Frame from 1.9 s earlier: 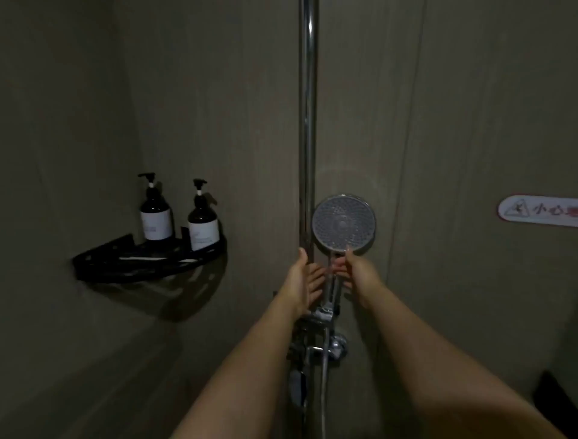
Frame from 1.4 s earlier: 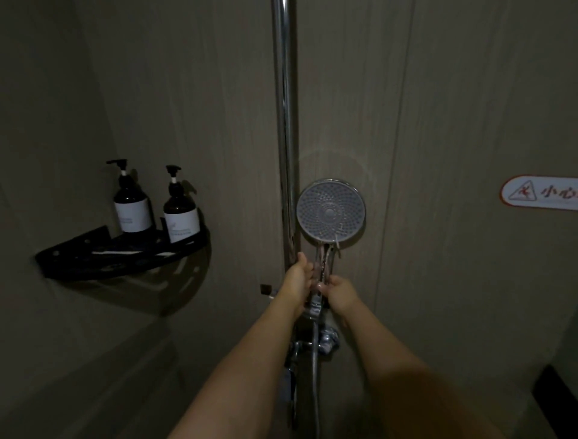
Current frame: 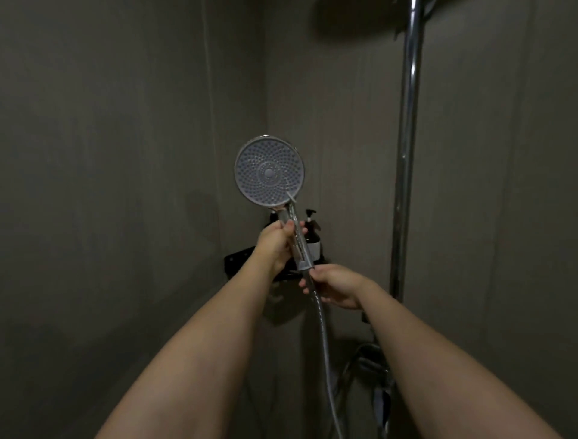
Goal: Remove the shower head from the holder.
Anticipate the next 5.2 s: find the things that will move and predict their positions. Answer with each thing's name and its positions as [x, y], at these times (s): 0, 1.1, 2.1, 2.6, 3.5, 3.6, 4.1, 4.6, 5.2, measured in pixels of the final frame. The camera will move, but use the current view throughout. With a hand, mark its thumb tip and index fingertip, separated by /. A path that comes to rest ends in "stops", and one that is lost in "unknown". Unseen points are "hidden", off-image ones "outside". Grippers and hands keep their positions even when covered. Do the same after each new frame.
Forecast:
round chrome shower head: [273, 179] [238, 197] [230, 184] [235, 184] [233, 188] stops
metal shower hose: [326, 358] [320, 354] [297, 354] [304, 354] [301, 352] [299, 353] [303, 354] [300, 354] [303, 360]
left hand: [292, 223]/[301, 224] [262, 224]/[270, 226] [254, 219]/[258, 219] [258, 219]/[263, 219] [256, 223]/[260, 222] stops
right hand: [309, 272]/[301, 275] [279, 269]/[277, 278] [279, 264]/[269, 267] [286, 257]/[274, 264] [274, 270]/[269, 273] [276, 261]/[266, 268] [278, 260]/[273, 271] [273, 271]/[269, 276] [272, 271]/[273, 276]

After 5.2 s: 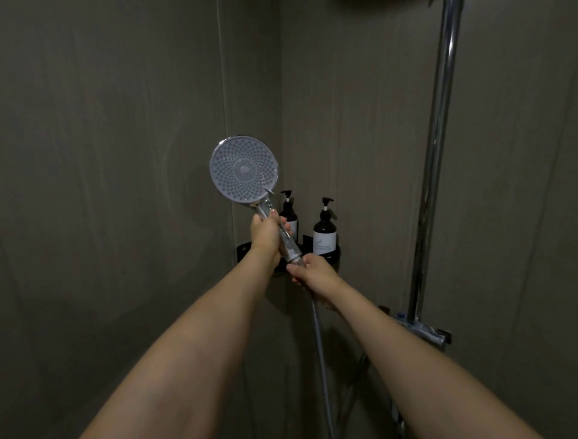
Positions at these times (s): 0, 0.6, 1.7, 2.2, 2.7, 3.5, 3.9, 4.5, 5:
round chrome shower head: [248, 178] [248, 178] [249, 176] [251, 176] [249, 173] [258, 182] [280, 190] [337, 212] [337, 216]
metal shower hose: [322, 358] [320, 358] [317, 362] [317, 365] [322, 367] [342, 368] [358, 381] [448, 424] [451, 403]
left hand: [273, 214]/[277, 214] [272, 214]/[275, 213] [274, 213]/[275, 210] [273, 214]/[276, 212] [271, 211]/[274, 210] [282, 219]/[283, 214] [299, 230]/[300, 224] [353, 253]/[352, 249] [349, 254]/[349, 251]
right hand: [288, 264]/[289, 268] [290, 264]/[287, 269] [292, 263]/[283, 264] [292, 265]/[282, 266] [296, 272]/[295, 265] [319, 257]/[318, 252] [342, 264]/[341, 261] [431, 322]/[432, 319] [444, 318]/[447, 314]

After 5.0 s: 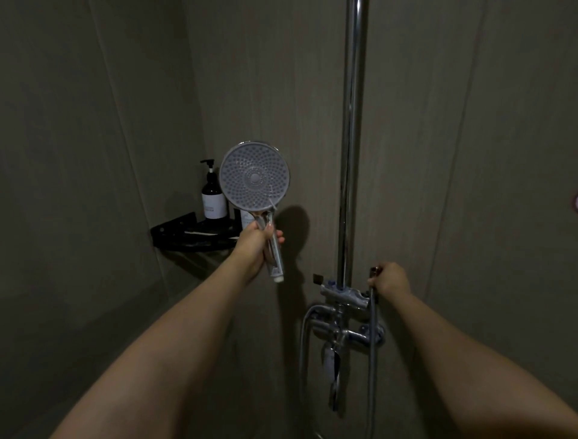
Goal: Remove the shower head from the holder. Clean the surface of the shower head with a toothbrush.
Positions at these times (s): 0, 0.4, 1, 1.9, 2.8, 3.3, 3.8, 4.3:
round chrome shower head: [256, 185] [253, 188] [257, 200] [230, 188] [131, 169] [141, 180] [165, 195] [152, 193]
metal shower hose: [372, 362] [361, 357] [365, 371] [357, 361] hidden hidden hidden hidden
white toothbrush: [200, 234] [200, 234] [200, 234] [200, 234] [204, 234] [207, 192] [160, 180] [147, 175]
left hand: [271, 226]/[273, 222] [268, 227]/[269, 222] [276, 239]/[275, 234] [249, 226]/[252, 222] [146, 208]/[149, 209] [147, 216]/[149, 219] [171, 231]/[173, 237] [155, 232]/[156, 238]
right hand: [369, 281]/[373, 276] [362, 292]/[363, 284] [365, 287]/[369, 293] [324, 286]/[329, 286] [217, 229]/[221, 227] [217, 212]/[220, 205] [170, 188]/[176, 204] [162, 177]/[168, 191]

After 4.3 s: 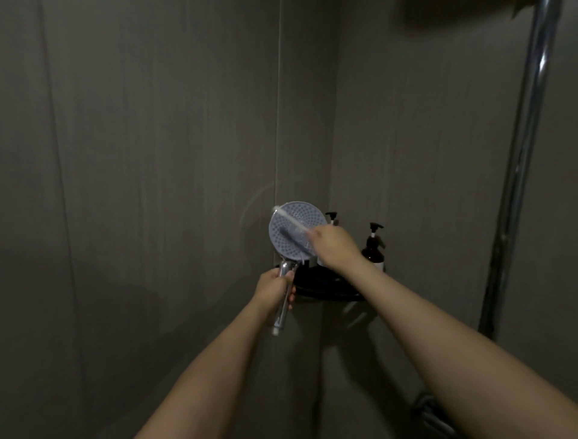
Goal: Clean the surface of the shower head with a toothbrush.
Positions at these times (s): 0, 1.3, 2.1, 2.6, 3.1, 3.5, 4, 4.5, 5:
round chrome shower head: [296, 239] [306, 239] [306, 235] [313, 240] [306, 235] [303, 237] [301, 238] [303, 241] [310, 246]
white toothbrush: [299, 224] [337, 226] [309, 238] [357, 234] [317, 256] [337, 254] [329, 256] [354, 245] [312, 249]
left hand: [291, 273]/[293, 279] [295, 271]/[298, 278] [299, 268]/[301, 276] [302, 271]/[305, 279] [299, 269]/[302, 276] [298, 269]/[300, 276] [297, 270]/[299, 277] [295, 272]/[297, 281] [298, 277]/[299, 284]
right hand: [312, 228]/[310, 240] [343, 240]/[338, 249] [327, 246]/[319, 247] [364, 249]/[358, 253] [335, 262]/[333, 268] [351, 264]/[349, 269] [344, 262]/[345, 271] [361, 258]/[356, 268] [332, 254]/[331, 259]

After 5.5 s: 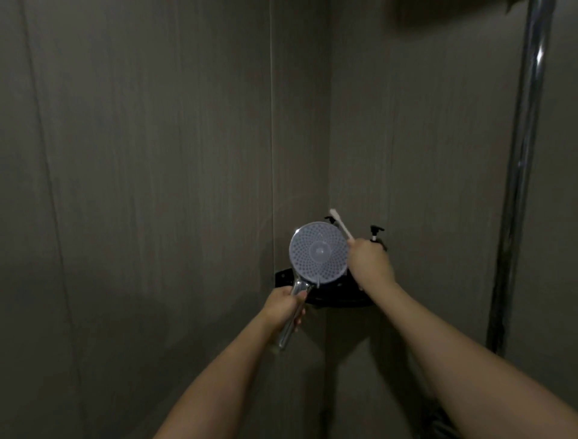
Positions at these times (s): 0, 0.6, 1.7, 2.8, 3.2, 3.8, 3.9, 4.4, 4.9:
round chrome shower head: [316, 259] [305, 255] [296, 232] [284, 233] [284, 236] [291, 242] [299, 243] [305, 247] [292, 237]
white toothbrush: [345, 230] [326, 251] [314, 285] [327, 319] [309, 328] [317, 319] [325, 286] [320, 285] [348, 288]
left hand: [304, 293]/[304, 300] [278, 267]/[303, 294] [273, 253]/[311, 272] [284, 262]/[301, 273] [285, 264]/[301, 274] [287, 270]/[307, 282] [285, 265]/[314, 284] [283, 265]/[317, 284] [289, 269]/[302, 280]
right hand: [354, 248]/[347, 250] [339, 254]/[338, 274] [320, 286]/[334, 301] [332, 314]/[343, 313] [316, 322]/[327, 315] [326, 313]/[336, 314] [332, 291]/[340, 295] [323, 289]/[337, 303] [354, 290]/[368, 304]

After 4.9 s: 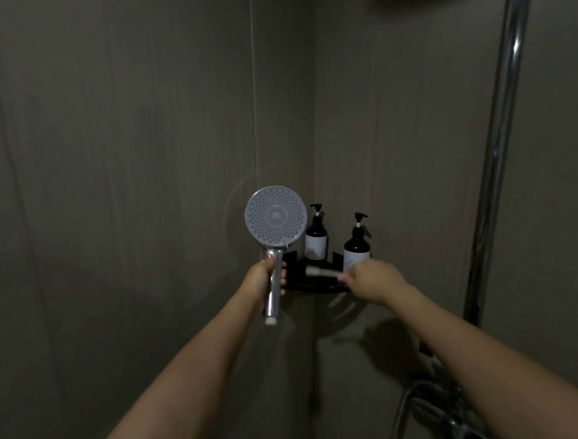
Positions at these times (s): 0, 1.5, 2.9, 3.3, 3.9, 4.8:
round chrome shower head: [275, 224] [305, 249] [333, 285] [347, 325] [362, 331] [361, 332]
white toothbrush: [331, 273] [340, 243] [350, 324] [362, 388] [383, 404] [378, 400]
left hand: [273, 256]/[286, 266] [294, 279]/[305, 293] [340, 310]/[352, 326] [362, 372]/[363, 376] [374, 378]/[376, 381] [370, 376]/[371, 379]
right hand: [337, 275]/[351, 289] [348, 262]/[342, 265] [361, 334]/[355, 334] [365, 389]/[369, 411] [465, 414]/[453, 413] [446, 400]/[444, 406]

